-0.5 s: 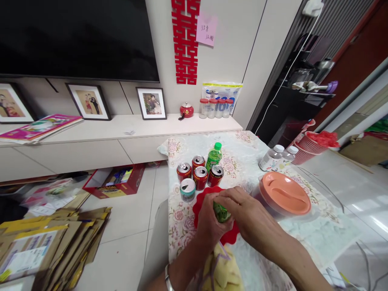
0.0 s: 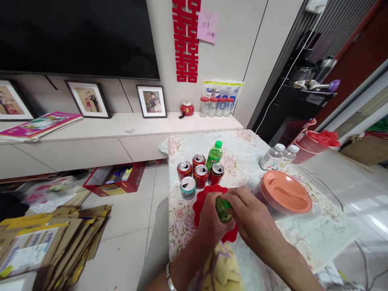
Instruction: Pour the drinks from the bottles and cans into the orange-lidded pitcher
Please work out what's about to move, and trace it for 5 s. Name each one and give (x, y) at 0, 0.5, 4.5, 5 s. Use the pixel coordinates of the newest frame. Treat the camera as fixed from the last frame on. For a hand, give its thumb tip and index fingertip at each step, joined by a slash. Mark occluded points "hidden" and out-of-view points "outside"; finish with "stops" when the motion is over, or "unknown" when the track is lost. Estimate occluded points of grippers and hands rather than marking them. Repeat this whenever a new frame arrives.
green bottle cap: (226, 204) (228, 200) (245, 237) (245, 237)
orange-lidded clear pitcher: (283, 196) (283, 196) (271, 210) (269, 209)
right hand: (238, 208)/(221, 205) (226, 203)/(227, 202) (301, 203)/(315, 216) unknown

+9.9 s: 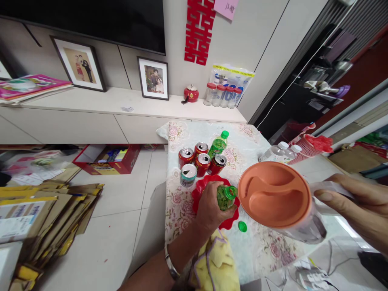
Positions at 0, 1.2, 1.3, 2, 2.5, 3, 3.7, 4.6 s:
right hand: (311, 192)/(328, 207) (314, 191)/(337, 209) (313, 190)/(338, 209) (314, 191)/(329, 206) (315, 194)/(325, 203) (313, 192)/(327, 204) (308, 189)/(327, 201) (309, 191)/(333, 206)

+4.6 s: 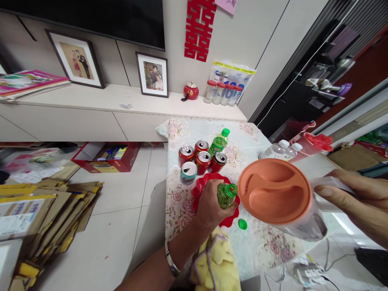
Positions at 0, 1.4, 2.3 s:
right hand: (312, 189)/(334, 205) (312, 188)/(329, 196) (312, 188)/(328, 197)

